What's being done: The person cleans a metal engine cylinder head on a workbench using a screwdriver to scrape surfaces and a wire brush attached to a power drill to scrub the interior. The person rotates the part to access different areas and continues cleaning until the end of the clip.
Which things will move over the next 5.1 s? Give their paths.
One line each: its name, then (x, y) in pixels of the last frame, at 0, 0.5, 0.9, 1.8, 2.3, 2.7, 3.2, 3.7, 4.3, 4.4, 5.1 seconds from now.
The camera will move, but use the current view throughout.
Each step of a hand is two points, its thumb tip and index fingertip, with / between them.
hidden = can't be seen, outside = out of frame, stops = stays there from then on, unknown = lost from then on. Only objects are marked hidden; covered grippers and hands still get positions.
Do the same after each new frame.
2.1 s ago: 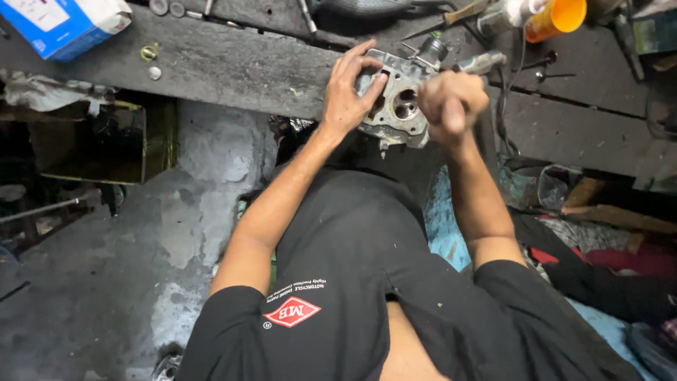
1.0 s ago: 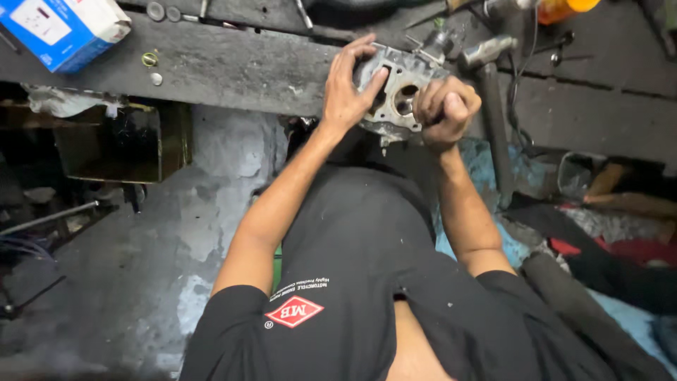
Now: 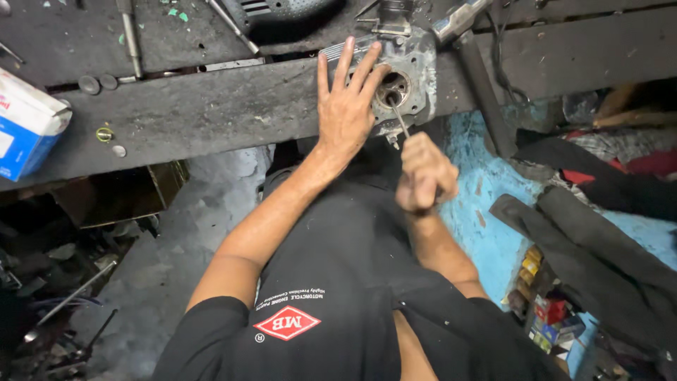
metal engine cylinder head: (389, 83) (382, 81) (381, 78) (397, 79) (398, 72) (359, 71) (322, 75) (330, 74) (317, 70) (319, 72) (326, 70)
green-handled screwdriver: (405, 131) (370, 125) (394, 124) (572, 166) (565, 151) (507, 156) (374, 88) (359, 117) (331, 114) (329, 109) (345, 137)
left hand: (360, 95)/(383, 64) (359, 86)/(366, 81) (357, 85)/(368, 76) (392, 147)/(413, 135) (356, 98)/(370, 83) (309, 77)/(315, 45) (273, 57)/(275, 38) (279, 85)/(289, 68) (268, 53)/(275, 51) (271, 54)/(278, 51) (272, 67)/(269, 49)
right hand: (424, 176)/(416, 180) (343, 178)/(348, 186) (400, 163)/(394, 173) (642, 196)/(607, 195) (667, 149)/(629, 164) (639, 115)/(595, 142) (516, 88)/(490, 98) (454, 136)/(439, 133) (450, 140)/(409, 135) (446, 127)/(406, 127) (423, 240)/(402, 185)

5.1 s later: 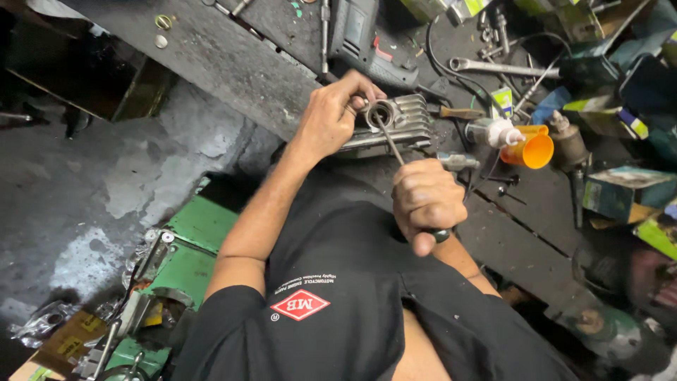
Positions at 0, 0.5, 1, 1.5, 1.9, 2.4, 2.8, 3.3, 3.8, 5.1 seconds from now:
metal engine cylinder head: (387, 125) (383, 127) (379, 129) (376, 134) (380, 129) (380, 131) (378, 132) (378, 135) (374, 120) (377, 136)
green-handled screwdriver: (402, 163) (388, 166) (406, 146) (453, 173) (408, 153) (413, 153) (436, 177) (408, 160) (458, 223) (414, 188)
left hand: (354, 97)/(364, 86) (358, 73)/(358, 55) (359, 79)/(373, 69) (364, 79)/(372, 74) (364, 80)/(360, 61) (365, 84)/(363, 61) (365, 85)/(365, 65) (365, 83)/(366, 65) (388, 162)/(419, 154) (402, 172)/(413, 132)
right hand: (421, 257)/(409, 221) (403, 242)/(411, 226) (459, 204)/(464, 209) (489, 218)/(478, 222) (456, 197)/(463, 205) (487, 215)/(482, 217) (494, 235)/(484, 236) (456, 201)/(459, 206) (456, 201)/(449, 210) (437, 273)/(435, 254)

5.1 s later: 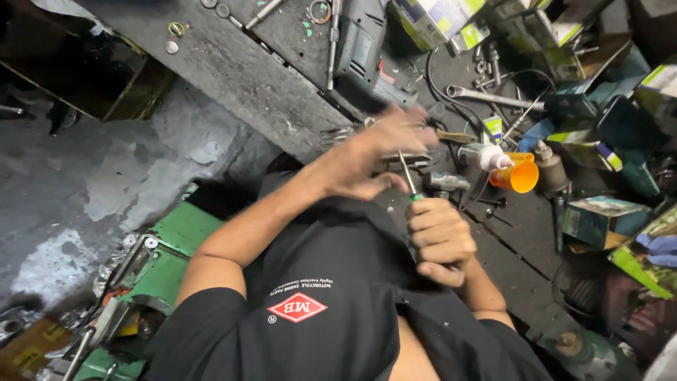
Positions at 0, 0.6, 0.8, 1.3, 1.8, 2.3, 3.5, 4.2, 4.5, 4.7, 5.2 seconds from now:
metal engine cylinder head: (379, 143) (393, 137) (390, 134) (395, 139) (398, 142) (389, 159) hidden (386, 175) (386, 172) (361, 146) (353, 162)
green-handled screwdriver: (414, 194) (456, 190) (445, 175) (471, 180) (458, 167) (451, 188) (391, 169) (467, 221) (526, 239) (497, 257) (501, 261)
left hand: (401, 180)/(414, 140) (407, 166)/(388, 76) (407, 163)/(387, 72) (408, 167)/(391, 76) (407, 168)/(397, 86) (394, 183)/(385, 110) (384, 188)/(386, 116) (364, 164)/(390, 150) (355, 153)/(371, 157) (321, 147)/(342, 140) (380, 212)/(386, 205)
right hand: (435, 277)/(431, 259) (541, 260)/(475, 217) (548, 252)/(483, 214) (560, 213)/(490, 198) (557, 189)/(489, 186) (556, 199)/(485, 199) (390, 168)/(402, 180) (489, 231)/(454, 222) (631, 267)/(547, 246) (623, 267)/(546, 262) (583, 286)/(535, 286)

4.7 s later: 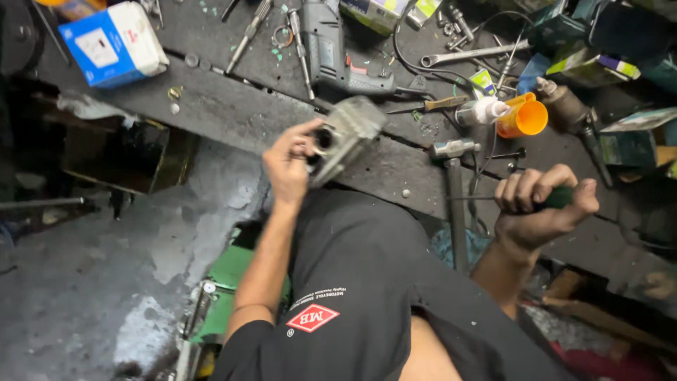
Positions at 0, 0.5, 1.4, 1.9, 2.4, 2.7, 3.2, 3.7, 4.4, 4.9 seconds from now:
metal engine cylinder head: (343, 138) (351, 157) (375, 147) (361, 164) stops
green-handled screwdriver: (513, 198) (529, 203) (563, 152) stops
gray power drill: (328, 53) (328, 53) (328, 53) (328, 53) (351, 55) (363, 54) (363, 145) (352, 162) (374, 151) (379, 149)
left hand: (300, 151)/(315, 138) (385, 192)/(388, 184) (385, 190)/(388, 183) (309, 143)/(307, 133) (271, 127)/(275, 119) (271, 116)/(278, 107) (337, 91)/(362, 94) (374, 156)/(375, 136) (382, 143)/(381, 137) (383, 142)/(379, 134)
right hand: (622, 162)/(546, 184) (610, 196)/(561, 213) (565, 163)/(570, 151) (417, 112)/(421, 92) (339, 86)/(337, 30) (354, 80)/(353, 19) (377, 174)/(371, 137) (392, 174)/(398, 144) outside outside

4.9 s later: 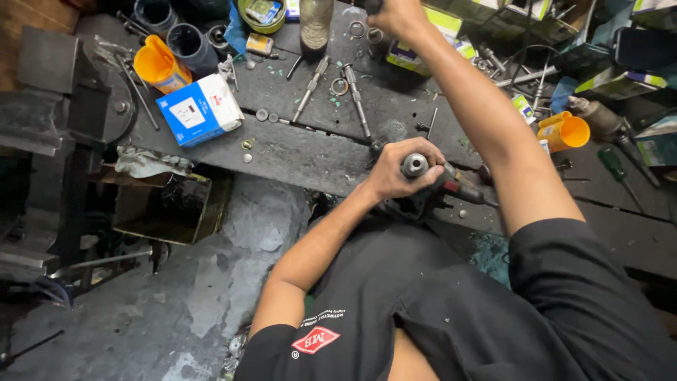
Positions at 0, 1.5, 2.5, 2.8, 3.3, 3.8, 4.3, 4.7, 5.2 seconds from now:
gray power drill: (425, 176) (393, 181) (390, 187) (388, 188) (399, 179) (406, 176) (417, 178) stops
round wire brush attachment: (373, 5) (391, 172) (393, 176) (392, 176) (401, 149) (408, 142) (425, 151) (422, 161) (425, 165)
T-shaped metal chuck key: (428, 126) (428, 126) (428, 126) (428, 126) (428, 126) (421, 119) (495, 119) (496, 156) (497, 170)
left hand: (439, 168)/(435, 161) (440, 159)/(422, 172) (445, 167)/(424, 178) (447, 166)/(428, 178) (446, 167)/(434, 164) (433, 169)/(433, 152) (441, 175)/(435, 147) (438, 180)/(439, 157) (444, 182)/(440, 159)
right hand: (367, 14)/(383, 2) (435, 195)/(449, 152) (430, 203)/(434, 171) (434, 202)/(438, 170) (432, 158)/(441, 144) (429, 137)/(433, 120) (499, 122)/(486, 105) (500, 150)/(500, 135) (510, 169)/(487, 156)

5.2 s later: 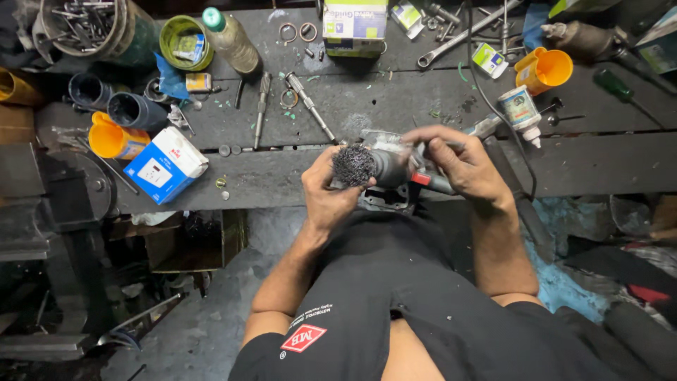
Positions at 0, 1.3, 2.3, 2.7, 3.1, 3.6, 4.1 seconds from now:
gray power drill: (389, 169) (391, 172) (391, 170) (392, 177) (391, 180) (389, 184) (393, 168)
round wire brush attachment: (353, 166) (357, 163) (365, 148) (346, 166) (349, 167) (352, 168) (391, 119)
T-shaped metal chuck key: (418, 153) (394, 138) (400, 140) (385, 151) (381, 161) (378, 172) (377, 176)
left hand: (375, 178)/(362, 157) (365, 168)/(369, 143) (351, 163)/(375, 135) (405, 177)/(372, 135) (399, 171)/(369, 138) (399, 176)/(351, 123) (403, 175)/(392, 111)
right hand: (428, 150)/(407, 141) (388, 147)/(397, 136) (400, 152)/(398, 120) (396, 150)/(390, 132) (387, 55)/(380, 59) (470, 46)/(438, 53) (384, 113)/(367, 113)

